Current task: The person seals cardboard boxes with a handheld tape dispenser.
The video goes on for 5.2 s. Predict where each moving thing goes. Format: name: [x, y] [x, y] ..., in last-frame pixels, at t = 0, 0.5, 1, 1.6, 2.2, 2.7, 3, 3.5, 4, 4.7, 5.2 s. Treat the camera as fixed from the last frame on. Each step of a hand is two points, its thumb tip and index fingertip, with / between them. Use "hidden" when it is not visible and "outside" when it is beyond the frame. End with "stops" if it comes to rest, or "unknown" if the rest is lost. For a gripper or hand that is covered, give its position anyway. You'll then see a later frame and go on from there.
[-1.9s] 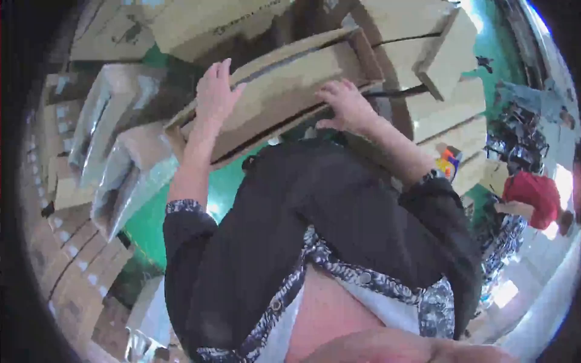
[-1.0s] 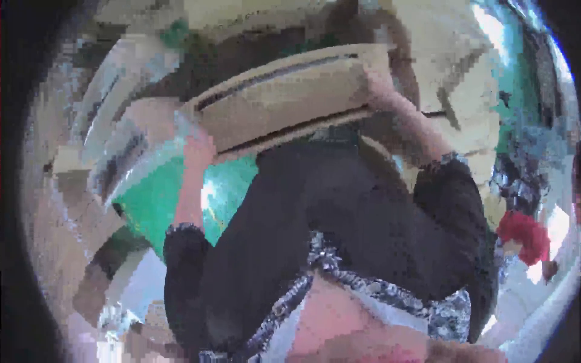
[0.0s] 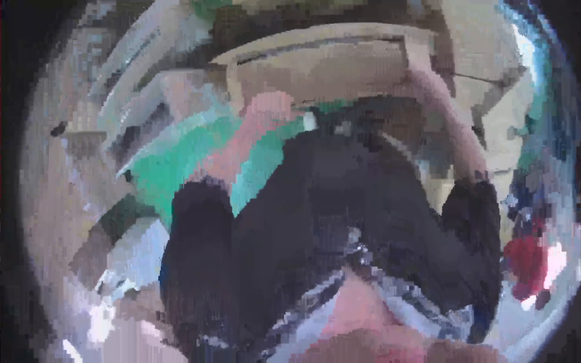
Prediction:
long cardboard box: [322, 68] [324, 78] [332, 77] [364, 80] [359, 81] [361, 77] [355, 71] [331, 75] [331, 82] [356, 72] [356, 76]
left hand: [306, 114]/[278, 114] [264, 96]/[259, 116] [284, 106]/[264, 103] [340, 30]/[338, 40] [340, 57]/[345, 46] [341, 66]/[346, 50] [339, 67]/[342, 49] [346, 69]/[347, 51] [255, 82]/[246, 70] [315, 71]/[307, 55] [310, 66]/[302, 49]
right hand: [394, 94]/[406, 87] [395, 99]/[405, 91] [386, 82]/[398, 75] [398, 66]/[400, 65] [398, 68]/[399, 66] [410, 69]/[409, 64] [421, 68]/[423, 75] [415, 43]/[421, 45] [418, 47]/[422, 51] [420, 47]/[420, 53] [427, 67]/[426, 74]

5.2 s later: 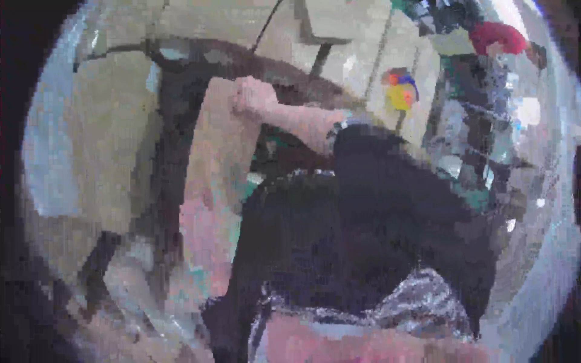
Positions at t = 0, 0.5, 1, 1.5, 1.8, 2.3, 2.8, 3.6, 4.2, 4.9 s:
long cardboard box: [218, 172] [219, 182] [212, 188] [215, 190] [210, 208] [198, 212] [209, 200] [217, 204] [226, 201] [203, 204]
blue and orange tape dispenser: [400, 90] [400, 90] [400, 86] [338, 75] [201, 163] [200, 178] [197, 181] [210, 199] stops
left hand: [198, 205]/[181, 206] [199, 208]/[183, 208] [200, 209]/[183, 210] [201, 207]/[185, 209] [199, 209]/[182, 211] [164, 182]/[179, 184] [178, 173]/[184, 177] [187, 178]/[189, 186] [193, 179]/[197, 176] [211, 221]/[193, 207]
right hand: [230, 91]/[239, 89] [384, 61]/[390, 49] [403, 89]/[407, 93] [349, 88]/[340, 72] [216, 179]/[197, 157] [213, 192]/[197, 177] [212, 200]/[187, 184] [219, 222]/[194, 201] [218, 226]/[197, 204] [214, 223]/[196, 201]

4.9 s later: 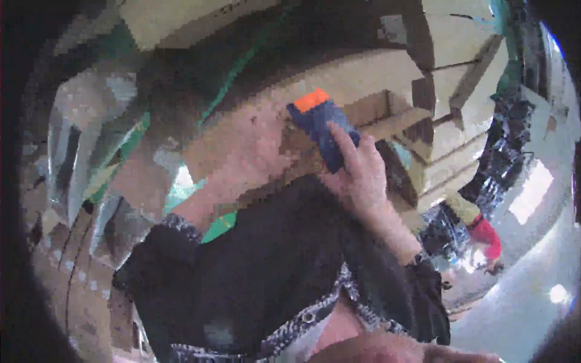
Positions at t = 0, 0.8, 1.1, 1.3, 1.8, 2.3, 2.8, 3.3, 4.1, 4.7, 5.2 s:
long cardboard box: [304, 123] [297, 117] [297, 120] [298, 110] [294, 114] [295, 103] [302, 109] [305, 109] [311, 103] [315, 101] [302, 123]
blue and orange tape dispenser: [323, 127] [319, 129] [318, 130] [320, 123] [320, 128] [331, 145] [339, 168] [343, 183] [337, 153] [308, 131] [326, 137]
left hand: [294, 145]/[284, 112] [298, 158]/[291, 117] [296, 154]/[292, 130] [298, 148]/[287, 119] [300, 143]/[288, 113] [295, 137]/[284, 105] [298, 136]/[286, 106] [295, 135]/[286, 106] [295, 138]/[288, 110] [293, 134]/[286, 106] [307, 151]/[289, 122]
right hand: [321, 160]/[332, 124] [316, 157]/[326, 130] [317, 159]/[329, 133] [315, 151]/[323, 122] [317, 154]/[324, 128] [325, 171]/[335, 142] [334, 191]/[342, 168] [340, 203]/[346, 179] [332, 175]/[353, 146] [305, 148]/[317, 137] [318, 163]/[340, 146]

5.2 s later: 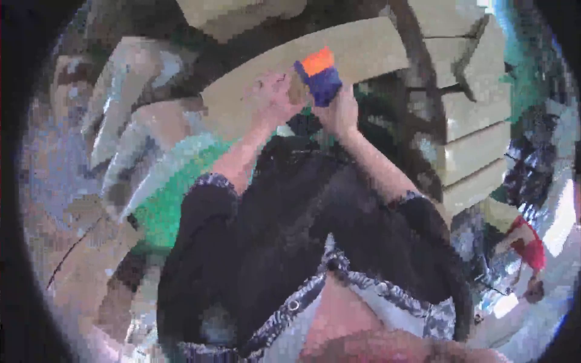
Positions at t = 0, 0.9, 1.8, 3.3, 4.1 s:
long cardboard box: [300, 71] [281, 89] [286, 88] [261, 102] [263, 101]
blue and orange tape dispenser: [319, 76] [278, 25] [258, 76] [213, 129] [214, 128]
left hand: [307, 99]/[288, 69] [219, 107]/[210, 108] [223, 87]/[232, 88] [216, 133]/[218, 131] [222, 125]/[229, 114]
right hand: [313, 100]/[334, 89] [270, 48]/[294, 31] [283, 87]/[271, 60] [226, 135]/[209, 122] [227, 135]/[209, 121]

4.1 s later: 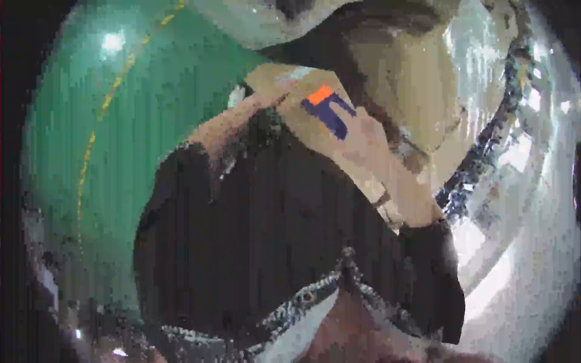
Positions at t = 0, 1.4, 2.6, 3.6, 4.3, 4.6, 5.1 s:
long cardboard box: [331, 132] [344, 143] [352, 150] [350, 158] [357, 160] stops
blue and orange tape dispenser: [327, 111] [367, 170] [365, 169] [373, 193] [376, 191] stops
left hand: [295, 85]/[298, 81] [316, 81]/[309, 71] [359, 128]/[360, 111] [371, 163]/[374, 150] [370, 146]/[374, 140] [378, 160]/[374, 157] [377, 159]/[374, 154]
right hand: [327, 134]/[332, 102] [363, 186]/[372, 165] [361, 193]/[371, 168] [372, 210]/[376, 190] [372, 205]/[380, 187] stops

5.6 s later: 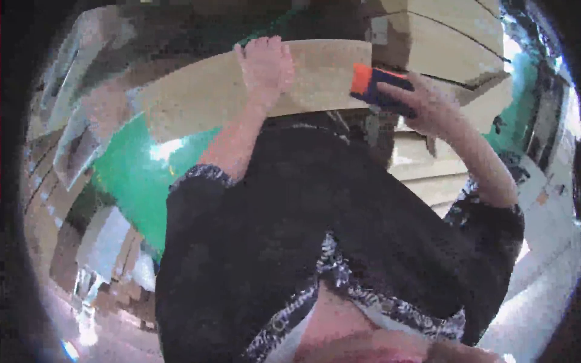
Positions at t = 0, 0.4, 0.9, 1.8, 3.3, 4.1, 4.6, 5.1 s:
long cardboard box: [259, 86] [260, 82] [261, 82] [267, 84] [224, 103] stops
blue and orange tape dispenser: [381, 90] [386, 88] [385, 87] [386, 89] [336, 100] [342, 97] [337, 90] [338, 92]
left hand: [282, 46]/[278, 47] [281, 48]/[277, 47] [280, 49]/[277, 46] [361, 65]/[362, 45] [300, 74]/[315, 66] [236, 68]/[236, 59] [236, 66]/[235, 58] [268, 64]/[273, 62]
right hand: [403, 112]/[378, 83] [409, 111]/[388, 81] [405, 108]/[385, 81] [407, 111]/[386, 82] [363, 117]/[334, 91] [368, 111]/[337, 90] [365, 104]/[336, 81] [366, 108]/[338, 84]

